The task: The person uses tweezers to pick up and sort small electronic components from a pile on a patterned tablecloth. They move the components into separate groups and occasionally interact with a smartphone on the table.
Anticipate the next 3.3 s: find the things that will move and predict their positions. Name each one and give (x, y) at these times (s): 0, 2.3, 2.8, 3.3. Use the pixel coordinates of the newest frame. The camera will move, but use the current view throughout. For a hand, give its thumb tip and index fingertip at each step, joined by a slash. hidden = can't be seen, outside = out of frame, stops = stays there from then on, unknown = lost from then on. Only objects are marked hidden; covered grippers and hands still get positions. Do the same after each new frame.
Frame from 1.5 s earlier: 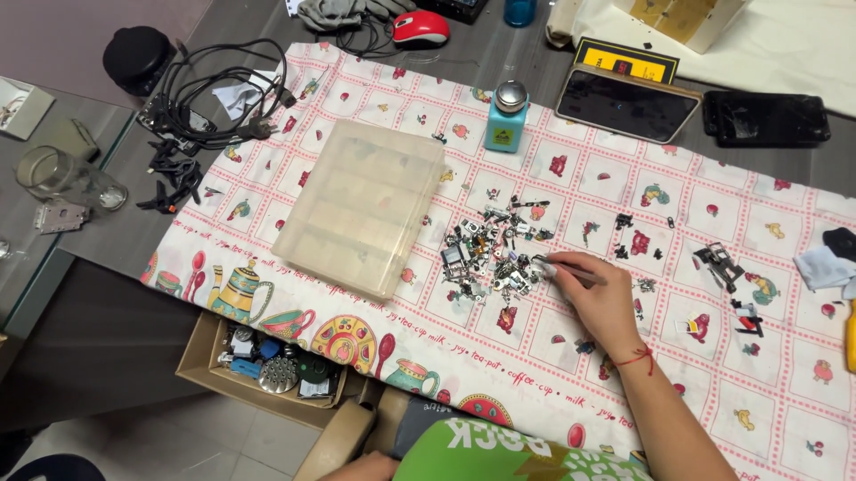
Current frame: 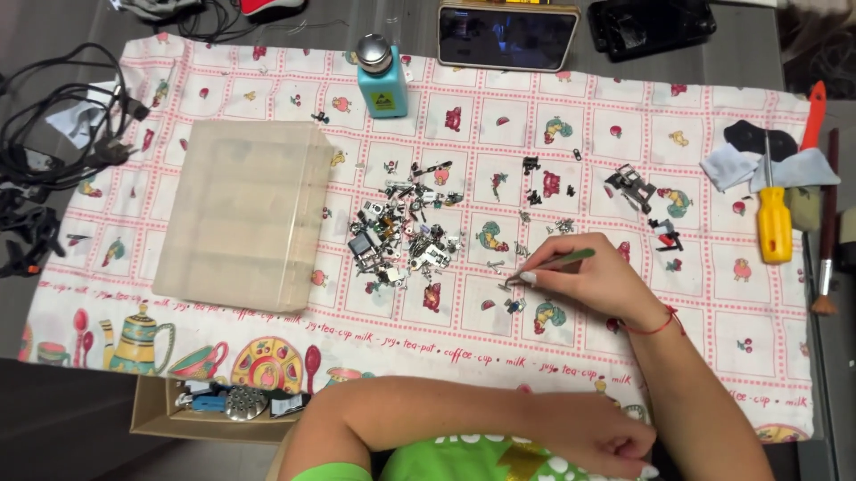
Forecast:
metal tweezers: (551, 265) (545, 229) stops
small metal electronic component: (506, 286) (529, 260) stops
right hand: (533, 274)/(525, 274) (532, 238)/(529, 224) (530, 242)/(523, 229) (532, 240)/(529, 236)

